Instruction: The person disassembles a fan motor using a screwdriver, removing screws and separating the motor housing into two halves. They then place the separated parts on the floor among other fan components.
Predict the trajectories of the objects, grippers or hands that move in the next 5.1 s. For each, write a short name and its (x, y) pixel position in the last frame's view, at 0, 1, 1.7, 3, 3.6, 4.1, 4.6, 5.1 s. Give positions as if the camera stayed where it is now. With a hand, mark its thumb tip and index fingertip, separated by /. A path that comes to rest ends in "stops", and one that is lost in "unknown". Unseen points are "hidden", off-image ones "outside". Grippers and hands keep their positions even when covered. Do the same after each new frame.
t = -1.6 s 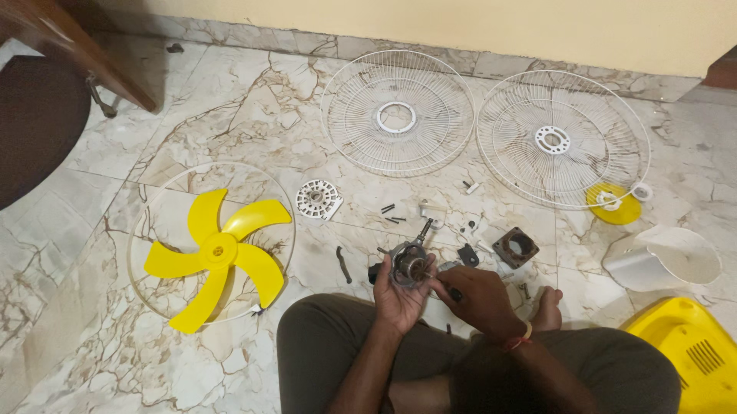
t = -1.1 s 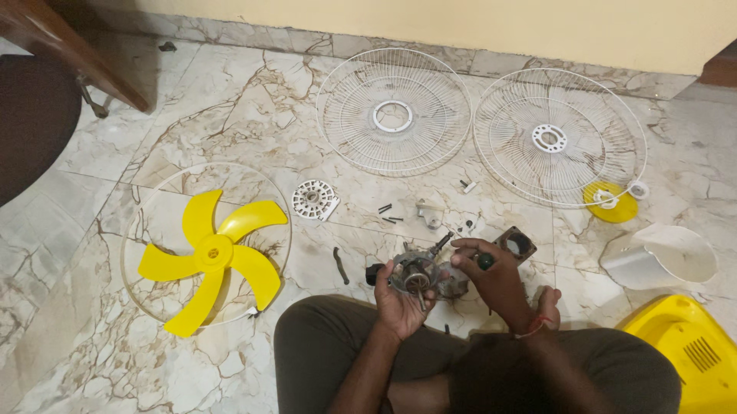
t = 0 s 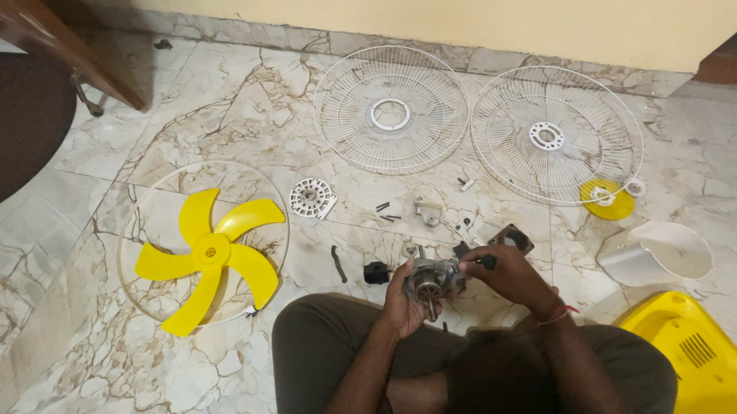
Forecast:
metal motor housing with rotor and shaft: (428, 278) (423, 265) (426, 265) (411, 258) stops
green-handled screwdriver: (487, 263) (484, 262) (485, 260) (512, 248) (475, 265) (468, 286) (487, 269) (494, 260)
left hand: (406, 259)/(443, 271) (419, 265)/(419, 248) (415, 271)/(421, 250) (400, 255)/(406, 245) (399, 254)/(400, 246) (403, 259)/(398, 245) (399, 259)/(402, 245) (399, 254)/(403, 248)
right hand: (461, 268)/(460, 265) (458, 262)/(461, 266) (460, 260)/(462, 265) (502, 241)/(495, 236) (479, 271)/(484, 263) (457, 291)/(458, 284) (496, 277)/(504, 268) (504, 270)/(511, 262)

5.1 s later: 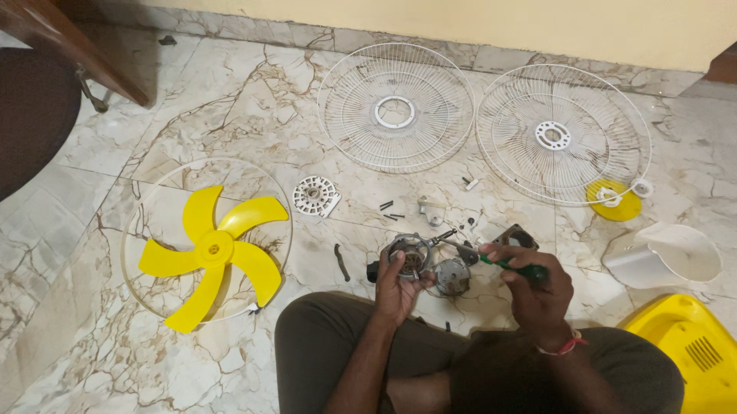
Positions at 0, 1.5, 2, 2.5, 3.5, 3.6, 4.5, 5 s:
metal motor housing with rotor and shaft: (409, 256) (423, 272) (422, 272) (422, 273) (397, 259) (398, 259) (390, 256) (400, 251)
green-handled screwdriver: (496, 260) (476, 264) (474, 262) (473, 262) (472, 270) (456, 283) (443, 287) (454, 285)
left hand: (400, 254)/(405, 247) (431, 285)/(421, 262) (431, 284)/(413, 242) (435, 287)/(417, 239) (412, 267)/(381, 236) (414, 267)/(383, 236) (398, 257)/(376, 234) (405, 262)/(384, 232)
right hand: (506, 270)/(514, 262) (457, 270)/(456, 263) (455, 270)/(453, 259) (454, 269)/(452, 256) (444, 272)/(446, 261) (433, 289)/(433, 280) (424, 290)/(429, 296) (434, 290)/(433, 292)

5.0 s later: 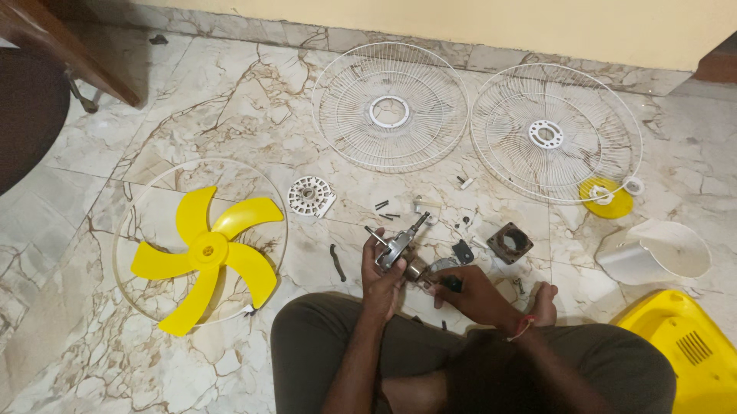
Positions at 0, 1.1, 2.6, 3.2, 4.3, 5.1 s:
metal motor housing with rotor and shaft: (397, 251) (408, 257) (427, 239) (421, 245) (400, 234) (400, 238)
green-handled screwdriver: (451, 284) (448, 291) (488, 263) (476, 267) (603, 231) (522, 237)
left hand: (402, 261)/(382, 231) (418, 270)/(399, 240) (427, 270)/(406, 226) (426, 252)/(421, 254) (403, 236)/(400, 247) (406, 239)/(398, 249)
right hand: (431, 289)/(430, 291) (434, 266)/(439, 291) (465, 261)/(459, 274) (453, 271)/(460, 284) (571, 220)/(574, 224) (507, 250)/(509, 224)

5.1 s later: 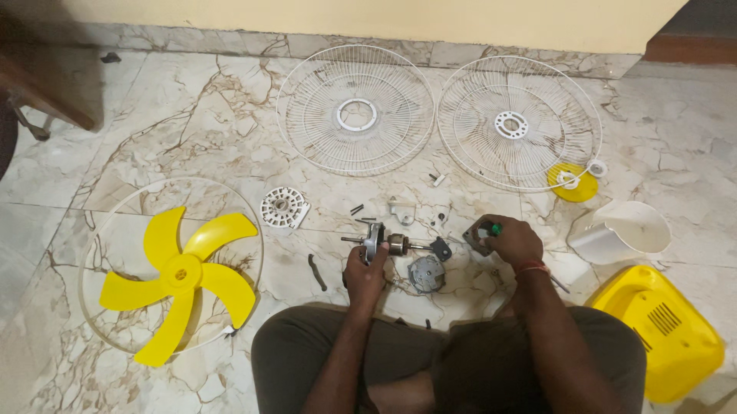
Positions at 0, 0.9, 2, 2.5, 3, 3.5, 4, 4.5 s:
metal motor housing with rotor and shaft: (379, 243) (350, 236) (396, 244) (440, 195) (447, 193) (442, 190) (438, 194) (439, 197)
green-handled screwdriver: (497, 231) (496, 234) (453, 256) (482, 224) (484, 217) stops
left hand: (385, 244)/(378, 253) (353, 238)/(355, 249) (405, 246)/(391, 251) (440, 212)/(426, 207) (442, 205)/(435, 200) (437, 202)/(431, 198) (435, 207)/(426, 197) (431, 215)/(427, 196)
right hand: (484, 245)/(485, 219) (483, 247)/(489, 228) (437, 265)/(436, 254) (467, 227)/(469, 225) (476, 216)/(477, 215) (477, 218)/(483, 205) stops

